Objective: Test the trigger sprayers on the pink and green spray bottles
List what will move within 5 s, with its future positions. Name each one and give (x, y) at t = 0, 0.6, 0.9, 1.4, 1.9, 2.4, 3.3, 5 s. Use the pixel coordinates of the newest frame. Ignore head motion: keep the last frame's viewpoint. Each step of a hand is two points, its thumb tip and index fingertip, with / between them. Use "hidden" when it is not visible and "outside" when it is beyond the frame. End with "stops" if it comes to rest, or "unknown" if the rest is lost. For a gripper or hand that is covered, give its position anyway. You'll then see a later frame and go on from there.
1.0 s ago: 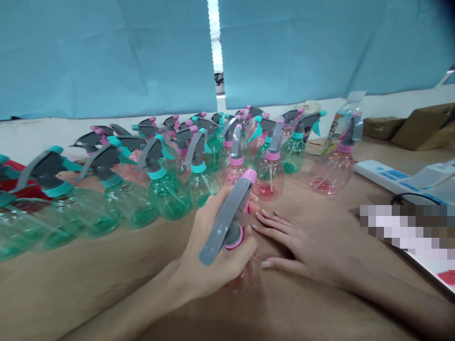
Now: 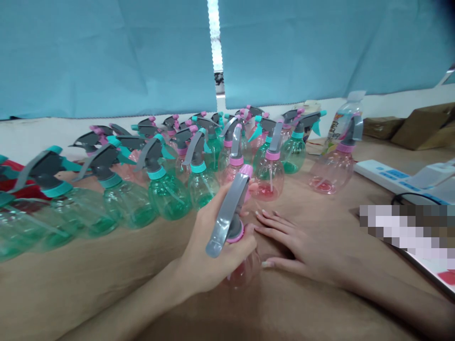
pink spray bottle with grey trigger head: (236, 246) (236, 246) (235, 247) (233, 253) (242, 245) (313, 229) (306, 162) (305, 163)
left hand: (247, 230)/(251, 189) (249, 229)/(251, 191) (248, 232)/(256, 195) (247, 231)/(256, 212) (256, 222)/(252, 180) (352, 216)/(320, 172) (296, 222)/(304, 209) (308, 200)/(310, 191)
right hand: (268, 268)/(254, 227) (268, 268)/(254, 226) (268, 268)/(254, 227) (267, 269)/(254, 225) (270, 283)/(254, 222) unknown

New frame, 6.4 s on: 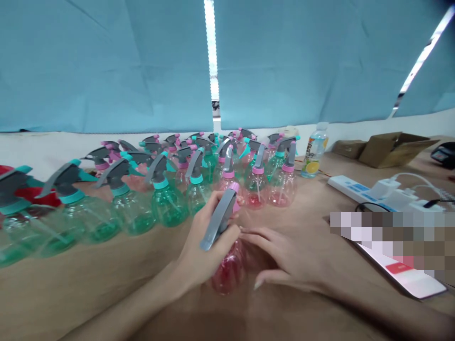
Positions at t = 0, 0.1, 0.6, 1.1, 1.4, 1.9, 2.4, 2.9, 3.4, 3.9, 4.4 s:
pink spray bottle with grey trigger head: (227, 248) (226, 247) (227, 244) (228, 242) stops
right hand: (255, 293)/(240, 235) (266, 286)/(248, 235) (264, 279)/(248, 242) (264, 273)/(250, 240) unknown

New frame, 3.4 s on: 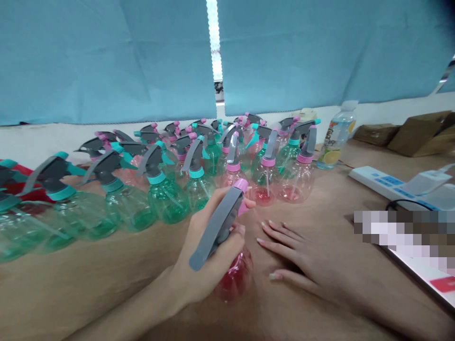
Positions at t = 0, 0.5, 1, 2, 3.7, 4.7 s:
left hand: (240, 230)/(250, 205) (235, 234)/(240, 219) (240, 229)/(243, 214) (242, 231)/(253, 206) (236, 231)/(239, 223) (240, 229)/(242, 221)

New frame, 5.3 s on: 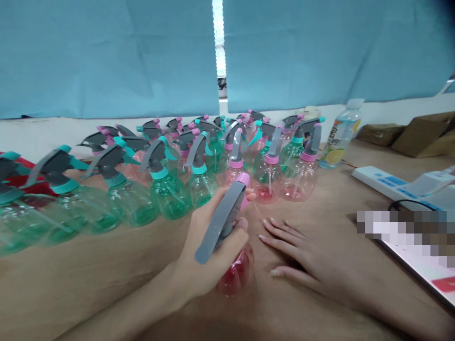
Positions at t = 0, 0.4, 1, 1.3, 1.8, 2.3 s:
left hand: (243, 222)/(245, 215) (243, 222)/(246, 214) (240, 231)/(249, 221) (240, 229)/(247, 220) (242, 225)/(247, 217) (242, 224)/(249, 218)

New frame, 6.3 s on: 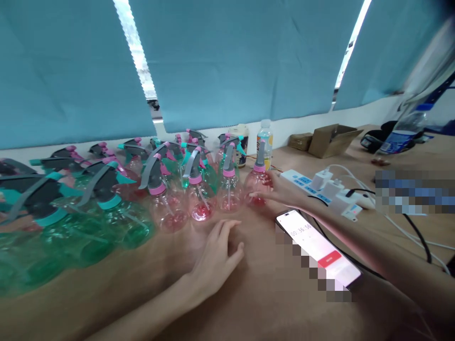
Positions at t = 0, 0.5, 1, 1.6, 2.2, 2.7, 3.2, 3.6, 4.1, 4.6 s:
green spray bottle with grey trigger head: hidden hidden hidden outside outside outside outside outside outside (171, 297)
left hand: (238, 245)/(241, 227) (237, 239)/(240, 225) (188, 261)/(195, 253) outside unknown
right hand: (254, 193)/(256, 176) (258, 198)/(269, 170) (202, 269)/(202, 247) outside outside outside outside unknown

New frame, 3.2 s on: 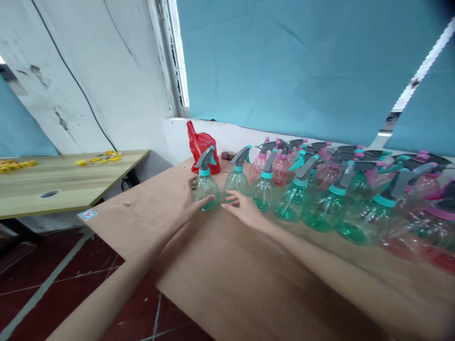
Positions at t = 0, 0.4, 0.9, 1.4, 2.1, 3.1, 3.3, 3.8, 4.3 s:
green spray bottle with grey trigger head: (205, 182) (256, 218) outside outside outside outside outside outside outside
left hand: (206, 186)/(202, 180) (264, 245)/(246, 212) outside/(414, 272) outside outside outside/(442, 281) (454, 340)/(436, 279) (454, 339)/(454, 278) (445, 332)/(449, 275)
right hand: (224, 203)/(224, 195) (260, 240)/(264, 202) outside/(419, 259) outside outside outside outside outside outside

